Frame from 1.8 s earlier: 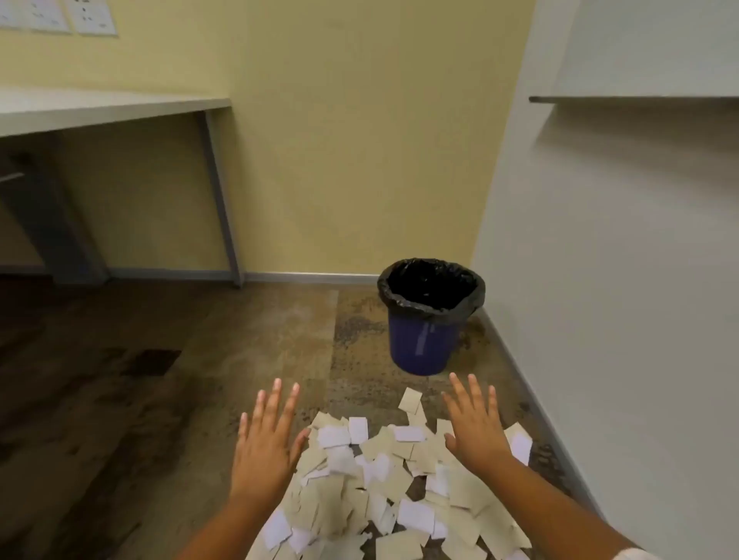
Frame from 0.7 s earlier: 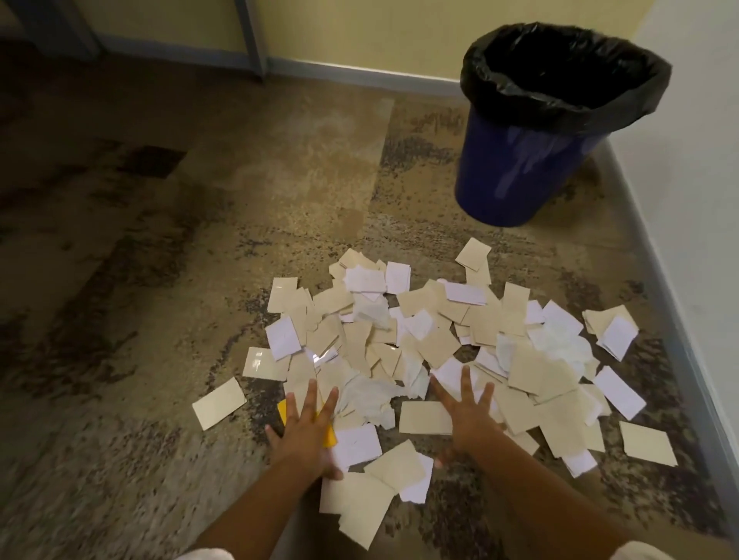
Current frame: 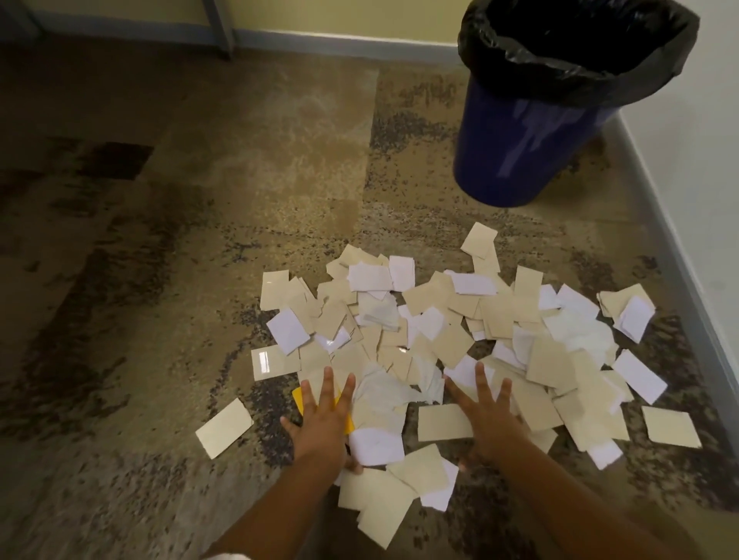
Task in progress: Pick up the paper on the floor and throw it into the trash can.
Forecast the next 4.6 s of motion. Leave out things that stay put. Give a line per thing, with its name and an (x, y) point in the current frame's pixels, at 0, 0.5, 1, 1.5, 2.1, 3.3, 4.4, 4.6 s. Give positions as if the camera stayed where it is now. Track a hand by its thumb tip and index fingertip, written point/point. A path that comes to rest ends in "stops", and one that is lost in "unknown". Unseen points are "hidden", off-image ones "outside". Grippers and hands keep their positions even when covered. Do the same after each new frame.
yellow paper with beige scraps: (322, 409) (322, 409) (319, 412) (327, 374) (331, 340) (446, 132) hidden hidden
small bunch of beige paper cards: (445, 423) (445, 423) (445, 423) (448, 403) (495, 323) hidden hidden hidden
left hand: (359, 469)/(351, 373) (353, 457)/(347, 373) (327, 423)/(343, 386) (322, 379)/(313, 366) (338, 334)/(329, 328) (483, 93)/(475, 90) (372, 268)/(348, 268) (332, 355)/(294, 339)
right hand: (459, 452)/(451, 370) (462, 448)/(448, 372) (471, 438)/(450, 372) (462, 436)/(459, 399) (504, 332)/(514, 301) (555, 316)/(568, 291) (515, 411)/(517, 378) (477, 447)/(482, 406)

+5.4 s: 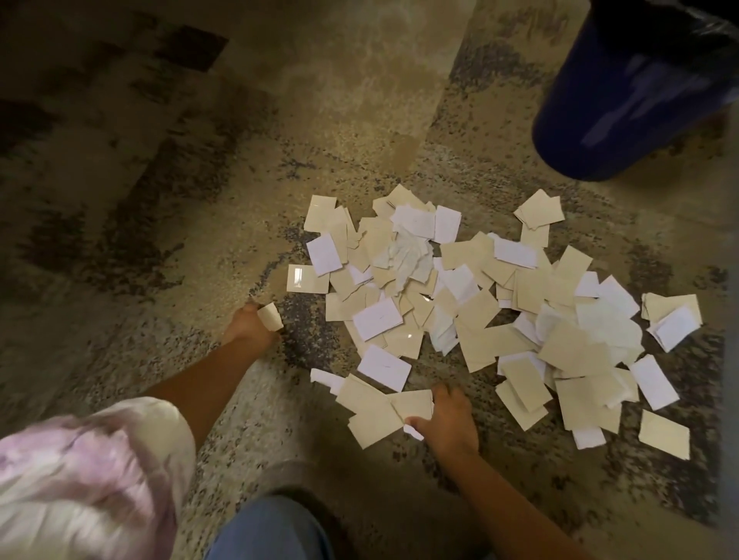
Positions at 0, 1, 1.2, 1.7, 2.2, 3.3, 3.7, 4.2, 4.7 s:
beige paper card: (270, 316) (329, 360) (323, 370) (332, 352) (373, 277) outside hidden hidden hidden
bunch of beige and white cards: (387, 411) (376, 427) (364, 429) (414, 396) (559, 275) hidden hidden hidden hidden
white card with beige cards: (385, 367) (385, 367) (385, 367) (385, 367) (385, 367) (385, 367) (385, 367) (382, 363) (412, 374)
beige paper card: (664, 434) (664, 434) (664, 434) (664, 434) (664, 434) (664, 434) (674, 438) (584, 416) hidden
handful of beige and white scraps: hidden hidden hidden hidden hidden hidden (595, 408) (572, 408) (549, 383)
left hand: (278, 337)/(260, 311) (327, 349)/(317, 341) (322, 369)/(314, 364) (327, 376)/(314, 362) (380, 293)/(372, 294) outside (532, 181)/(507, 194) (381, 355)/(327, 364) (421, 389)/(384, 373)
right hand: (406, 410)/(433, 380) (377, 431)/(383, 416) (368, 421)/(371, 404) (429, 389)/(434, 379) (576, 266)/(583, 258) (594, 400)/(588, 383) (627, 411)/(638, 408) (565, 409)/(606, 400) (528, 391)/(541, 384)

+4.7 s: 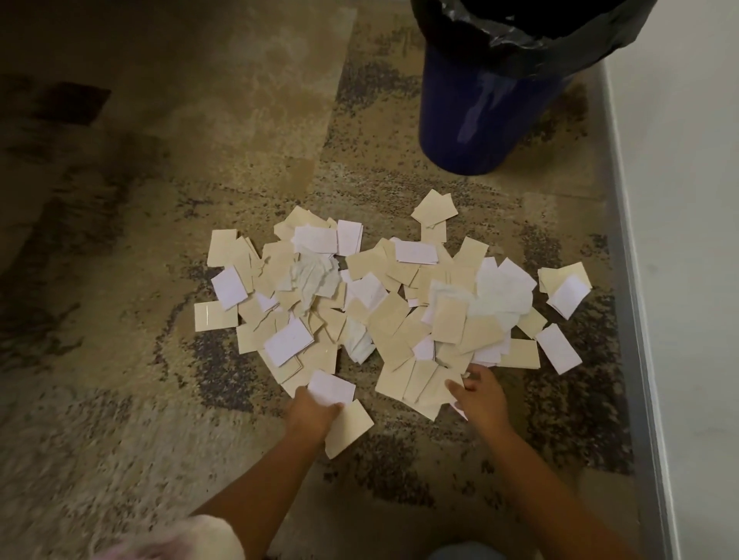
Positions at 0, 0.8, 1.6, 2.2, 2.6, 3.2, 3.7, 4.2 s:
white card with beige cards: (331, 390) (361, 433) (380, 463) (384, 461) (389, 504) (396, 378) (488, 8) hidden
handful of beige and white scraps: (460, 372) (473, 384) (477, 406) (474, 405) (475, 406) (468, 392) (503, 384) (485, 329)
left hand: (344, 403)/(309, 395) (346, 429)/(343, 400) (365, 480)/(362, 442) (385, 475)/(367, 447) (382, 514)/(363, 459) (389, 383)/(376, 355) (475, 37)/(459, 31) (374, 76)/(387, 66)
right hand: (445, 383)/(458, 374) (496, 375)/(491, 386) (483, 420)/(504, 418) (482, 427)/(507, 418) (475, 422)/(507, 417) (479, 400)/(489, 401) (508, 386)/(525, 379) (494, 329)/(503, 324)

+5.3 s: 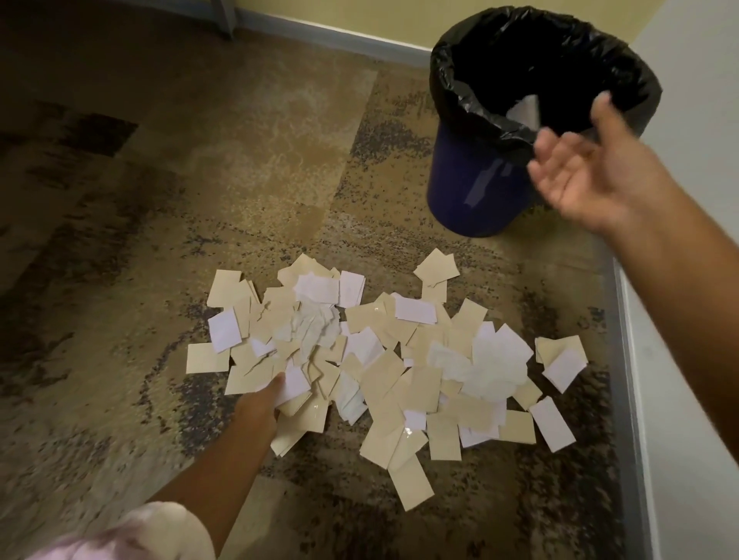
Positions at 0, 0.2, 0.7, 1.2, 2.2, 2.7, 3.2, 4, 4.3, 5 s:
bunch of white and beige cards: (289, 379) (287, 379) (291, 419) (304, 437) (300, 415) (301, 390) (309, 415) (335, 420) (336, 389) (326, 402)
bunch of beige cards: (410, 480) (410, 480) (407, 474) (405, 470) (440, 473) (430, 474) (428, 468) (452, 483) (456, 437) (566, 88)
left hand: (286, 371)/(275, 391) (284, 379)/(278, 385) (292, 434)/(278, 432) (297, 443)/(288, 440) (279, 390)/(279, 393) (289, 367)/(276, 377) (300, 396)/(286, 407) (336, 394)/(318, 400) (333, 366)/(314, 371) (321, 383)/(308, 396)
right hand: (596, 97)/(554, 128) (488, 281)/(476, 289) (397, 465)/(425, 475) (401, 437)/(408, 457) (438, 447)/(445, 450) (429, 449)/(433, 442) (429, 444)/(431, 438) (456, 464)/(458, 456) (459, 408)/(462, 422) outside/(623, 67)

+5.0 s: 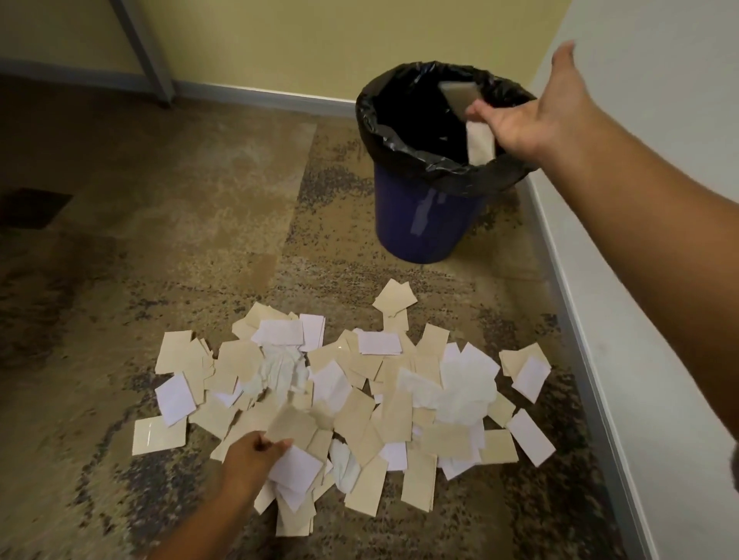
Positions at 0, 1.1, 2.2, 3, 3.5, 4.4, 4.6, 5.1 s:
bunch of white and beige cards: (294, 457) (439, 104) hidden hidden hidden hidden hidden hidden
stack of beige cards: hidden (291, 416) (295, 434) (300, 458) (317, 347) (404, 102) (434, 125) hidden
handful of beige and white cards: (419, 479) hidden (414, 491) (394, 429) (429, 394) hidden hidden hidden
left hand: (288, 438)/(274, 454) (433, 63)/(412, 90) (295, 425)/(258, 420) (300, 454)/(294, 452) (304, 353)/(299, 365) (382, 99)/(385, 117) (407, 82)/(408, 117) (294, 361)/(283, 364)
right hand: (562, 41)/(515, 101) (432, 397)/(420, 359) (409, 467)/(419, 479) (393, 422)/(402, 431) (444, 383)/(451, 405) (500, 276)/(488, 294) (488, 369)/(486, 380) (428, 432)/(448, 419)

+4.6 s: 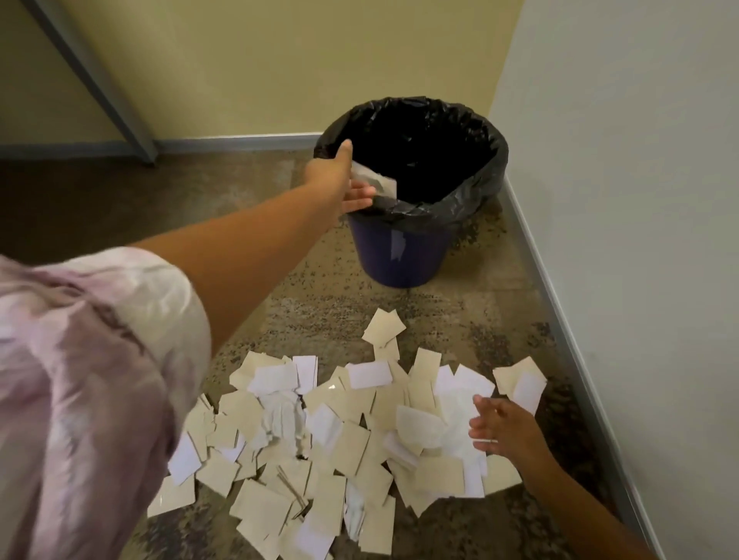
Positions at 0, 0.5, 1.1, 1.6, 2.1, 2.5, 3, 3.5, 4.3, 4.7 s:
stack of beige cards with a white card: (320, 522) (320, 522) (315, 531) (313, 538) (291, 525) (281, 547) (252, 526) (249, 502) (300, 205) (364, 184)
handful of beige cards: (376, 525) (376, 525) (376, 525) (368, 520) (380, 518) (367, 478) (365, 513) (355, 490) (390, 190) hidden
left hand: (346, 143)/(355, 172) (286, 411)/(276, 414) (290, 513)/(285, 537) (321, 526)/(302, 548) (293, 523)/(294, 536) (284, 544)/(288, 547) (258, 520)/(261, 515) (257, 492)/(257, 496) (294, 209)/(295, 214) (325, 146)/(330, 166)
right hand: (473, 399)/(472, 411) (425, 465)/(445, 449) (397, 532)/(429, 508) (362, 509)/(372, 528) (377, 511)/(380, 520) (365, 464)/(376, 468) (359, 507)/(375, 502) (355, 486)/(366, 466) (442, 140)/(428, 179) (455, 327)/(442, 348)

